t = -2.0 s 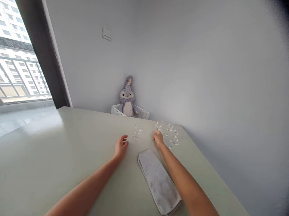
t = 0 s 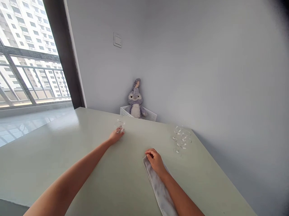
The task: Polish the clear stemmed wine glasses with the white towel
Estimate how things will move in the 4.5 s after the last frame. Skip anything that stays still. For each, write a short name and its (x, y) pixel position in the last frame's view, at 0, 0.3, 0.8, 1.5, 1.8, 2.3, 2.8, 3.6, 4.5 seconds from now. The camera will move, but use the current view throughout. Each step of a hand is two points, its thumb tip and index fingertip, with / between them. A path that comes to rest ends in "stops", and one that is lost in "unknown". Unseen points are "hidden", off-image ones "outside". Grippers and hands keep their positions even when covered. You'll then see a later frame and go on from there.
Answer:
clear stemmed wine glass: (119, 128) (102, 124) (93, 124) stops
clear stemmed wine glass: (121, 124) (105, 120) (95, 118) stops
clear stemmed wine glass: (181, 144) (181, 144) (181, 144) (180, 140) (163, 142) (142, 137) (105, 128) (98, 125) (99, 128)
clear stemmed wine glass: hidden hidden hidden hidden (178, 134) (178, 134) (178, 134) (179, 137) (120, 135)
left hand: (123, 132)/(124, 130) (108, 127)/(108, 125) (100, 127)/(95, 123) (107, 130)/(99, 123) (140, 148)/(142, 141) (142, 144)/(143, 144) (108, 133)/(107, 134) (103, 133)/(99, 130) (124, 142)/(123, 135)
right hand: (149, 154)/(145, 155) (149, 154)/(145, 155) (150, 153)/(147, 153) (175, 148)/(177, 147) (162, 148)/(160, 143) (152, 155)/(149, 147) (153, 156)/(149, 151) (181, 145)/(184, 143) (130, 144)/(130, 138)

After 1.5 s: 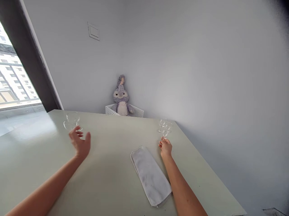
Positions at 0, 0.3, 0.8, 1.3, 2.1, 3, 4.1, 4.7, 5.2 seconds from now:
clear stemmed wine glass: (164, 133) (149, 136) (129, 134) (87, 131) (77, 129) (79, 131) stops
clear stemmed wine glass: hidden (162, 127) (162, 127) (162, 127) (164, 130) (104, 135) (91, 133) (91, 127) (83, 125)
clear stemmed wine glass: hidden (164, 129) (164, 129) (164, 129) (164, 129) (164, 129) (132, 131) (123, 133) (124, 132)
left hand: (89, 133)/(78, 126) (127, 146)/(129, 138) (129, 141)/(130, 142) (91, 135)/(90, 136) (84, 136)/(79, 133) (110, 143)/(108, 136) (96, 137)/(96, 135) (102, 135)/(104, 130) (98, 128)/(98, 124)
right hand: (160, 140)/(162, 140) (148, 143)/(146, 138) (139, 151)/(136, 143) (139, 151)/(136, 147) (165, 137)/(168, 135) (116, 143)/(116, 137) (133, 135)/(133, 134) (126, 140)/(125, 137) (126, 140)/(125, 137)

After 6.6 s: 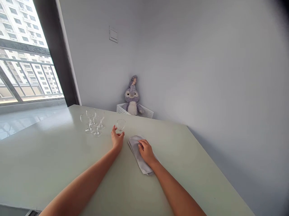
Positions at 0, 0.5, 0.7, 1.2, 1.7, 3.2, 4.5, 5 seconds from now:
white towel: (140, 155) (143, 154) (149, 148) (140, 148) (137, 153) (148, 150) hidden (147, 137)
clear stemmed wine glass: (120, 127) (126, 128) (129, 131) (130, 133) (135, 137) (140, 143) (146, 145) (142, 138)
left hand: (123, 132)/(115, 126) (128, 131)/(124, 125) (133, 137)/(126, 126) (134, 140)/(130, 129) (137, 145)/(140, 135) (138, 146)/(135, 146) (141, 149)/(143, 142) (140, 144)/(140, 137)
right hand: (139, 145)/(137, 141) (139, 147)/(137, 148) (149, 140)/(148, 144) (142, 143)/(139, 141) (139, 144)/(136, 146) (144, 151)/(142, 151) unknown

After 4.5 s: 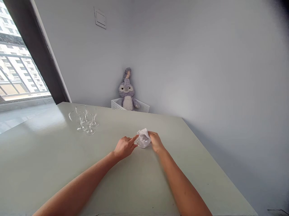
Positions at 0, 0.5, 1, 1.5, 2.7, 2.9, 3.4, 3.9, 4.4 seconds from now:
white towel: hidden (139, 134) (137, 145) (140, 141) (129, 154) stops
clear stemmed wine glass: (141, 141) (137, 134) (136, 132) (127, 133) (129, 134) (137, 144) (167, 124) (170, 125) (170, 125)
left hand: (136, 144)/(138, 137) (135, 140)/(136, 132) (135, 139)/(135, 130) (131, 132)/(129, 129) (134, 139)/(126, 130) (142, 150)/(136, 135) (135, 140)/(132, 132) (127, 135)/(125, 132) (91, 121)/(80, 124)

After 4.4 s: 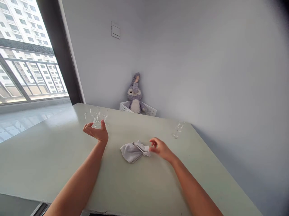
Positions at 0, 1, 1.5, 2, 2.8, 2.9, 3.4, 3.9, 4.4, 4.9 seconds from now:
white towel: (135, 151) (159, 139) (152, 147) (149, 149) (153, 150) (150, 149) (162, 147) (150, 155) (154, 149) (156, 154)
clear stemmed wine glass: (98, 123) (130, 128) (138, 137) (141, 141) (143, 139) (144, 136) (142, 135) (146, 144) (146, 144) (148, 143)
left hand: (103, 121)/(94, 123) (132, 131)/(125, 123) (141, 140)/(140, 132) (142, 143)/(147, 138) (147, 145)/(146, 136) (146, 144)/(145, 134) (142, 142)/(140, 132) (146, 148)/(150, 141) (147, 150)/(148, 141) (149, 149)/(149, 142)
right hand: (151, 147)/(151, 142) (167, 137)/(165, 136) (154, 146)/(152, 147) (145, 150)/(143, 151) (161, 140)/(159, 141) (161, 139)/(159, 141) (160, 142)/(160, 142) (148, 151)/(144, 152) (153, 151)/(149, 149) (157, 143)/(152, 145)

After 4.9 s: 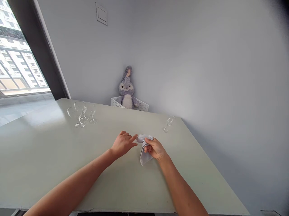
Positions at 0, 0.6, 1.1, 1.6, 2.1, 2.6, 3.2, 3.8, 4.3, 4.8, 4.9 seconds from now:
white towel: (145, 149) (145, 147) (146, 148) (144, 135) (146, 144) (141, 137) (136, 147) (142, 138) (136, 147) (136, 149) (134, 155)
clear stemmed wine glass: (138, 139) (138, 137) (137, 148) (129, 135) (142, 149) (139, 135) (139, 135) (128, 134) (130, 135) (132, 134) (132, 134)
left hand: (138, 145)/(138, 137) (137, 144)/(137, 138) (137, 149)/(130, 154) (128, 137)/(124, 141) (137, 151)/(139, 147) (134, 140)/(135, 131) (136, 139)/(138, 131) (128, 130)/(129, 132) (128, 129)/(132, 133) (131, 134)/(126, 124) (131, 135)/(126, 124)
right hand: (145, 138)/(141, 140) (145, 139)/(140, 138) (146, 156)/(143, 154) (142, 144)/(140, 135) (143, 139)/(143, 145) (146, 135)/(141, 132) (137, 141)/(134, 142) (143, 138)/(142, 142) (137, 148)/(131, 144) (137, 143)/(130, 146) (135, 146)/(129, 149)

